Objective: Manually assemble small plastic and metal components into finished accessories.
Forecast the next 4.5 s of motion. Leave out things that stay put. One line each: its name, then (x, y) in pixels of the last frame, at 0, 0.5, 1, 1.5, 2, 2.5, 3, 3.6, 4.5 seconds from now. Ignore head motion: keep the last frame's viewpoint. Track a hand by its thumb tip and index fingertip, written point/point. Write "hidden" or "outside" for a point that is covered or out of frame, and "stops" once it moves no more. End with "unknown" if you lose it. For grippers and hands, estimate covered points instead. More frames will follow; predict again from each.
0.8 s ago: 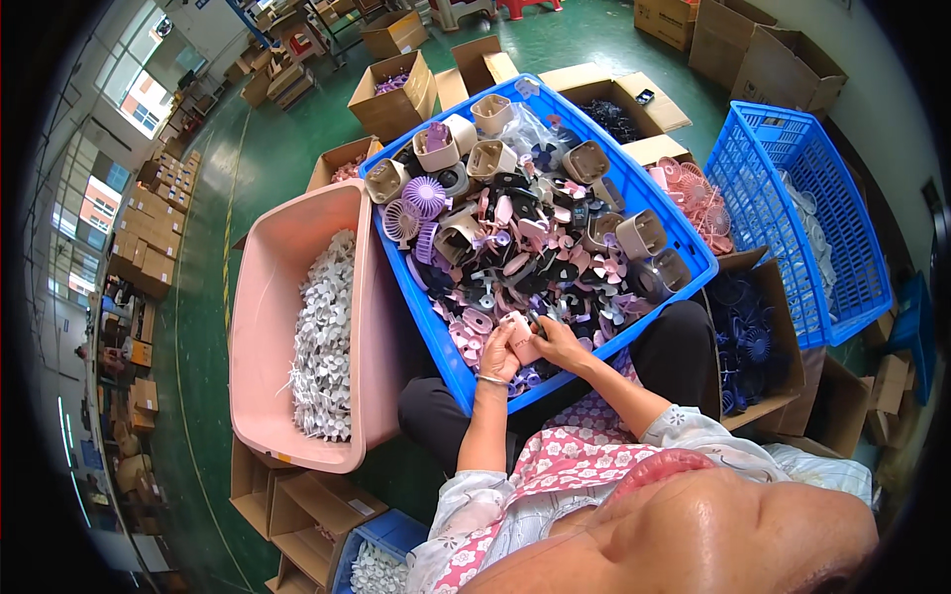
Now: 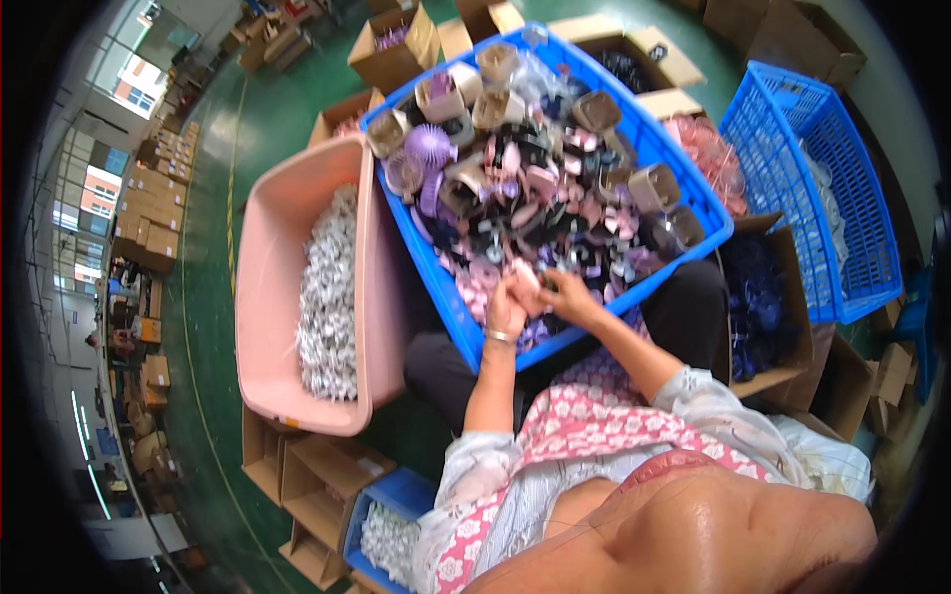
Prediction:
pink rectangular plastic casing: (525, 287) (525, 283) (591, 244) (640, 255) hidden hidden hidden hidden hidden
dark-handled screwdriver: (547, 282) (554, 279) (630, 261) (677, 266) (710, 179) (610, 252) (589, 262) stops
slim pink fan handle with button holes: hidden hidden hidden hidden hidden hidden hidden (540, 296) (530, 270)
left hand: (511, 277)/(520, 266) (509, 270)/(514, 260) (509, 268)/(521, 271) (513, 283)/(516, 287) (523, 297)/(522, 300) (507, 288)/(489, 285) (507, 285)/(488, 275) (553, 298)/(527, 297) (501, 266)/(502, 259)
right hand: (537, 292)/(542, 284) (536, 290)/(537, 289) (609, 244)/(601, 246) (661, 252)/(655, 252) (694, 178)/(695, 169) (596, 263)/(595, 261) (580, 274)/(583, 271) (569, 280)/(572, 277) (558, 268)/(555, 269)

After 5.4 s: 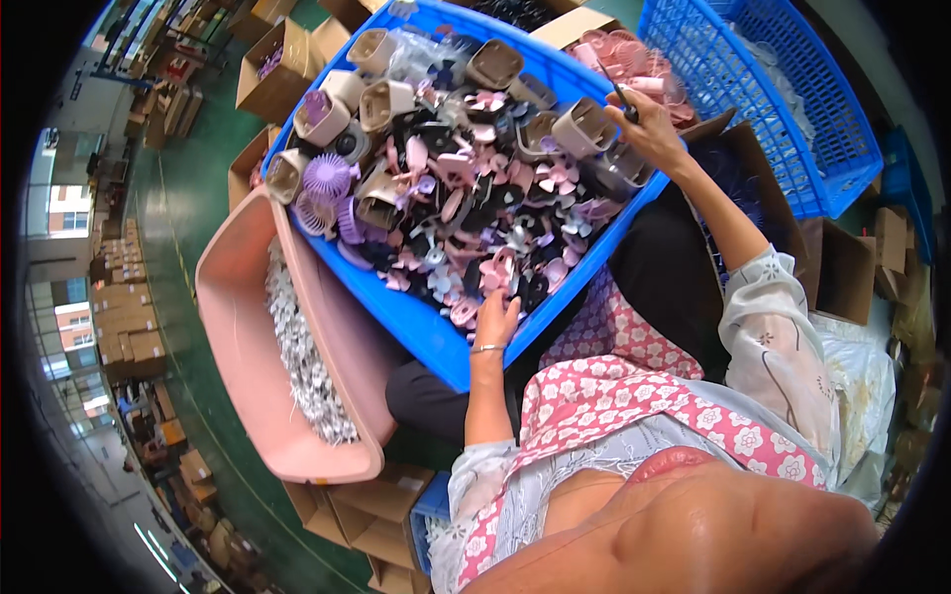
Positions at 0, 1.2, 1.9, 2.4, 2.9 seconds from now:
dark-handled screwdriver: (627, 110) (530, 265) hidden hidden hidden
left hand: (517, 299)/(507, 294) (531, 311)/(529, 327) (450, 226)/(442, 229) (567, 269)/(553, 266) (467, 220)/(460, 227)
right hand: (607, 109)/(614, 101) (540, 274)/(529, 271) (552, 245)/(552, 234) (582, 239)/(579, 235) (572, 238)/(570, 235)

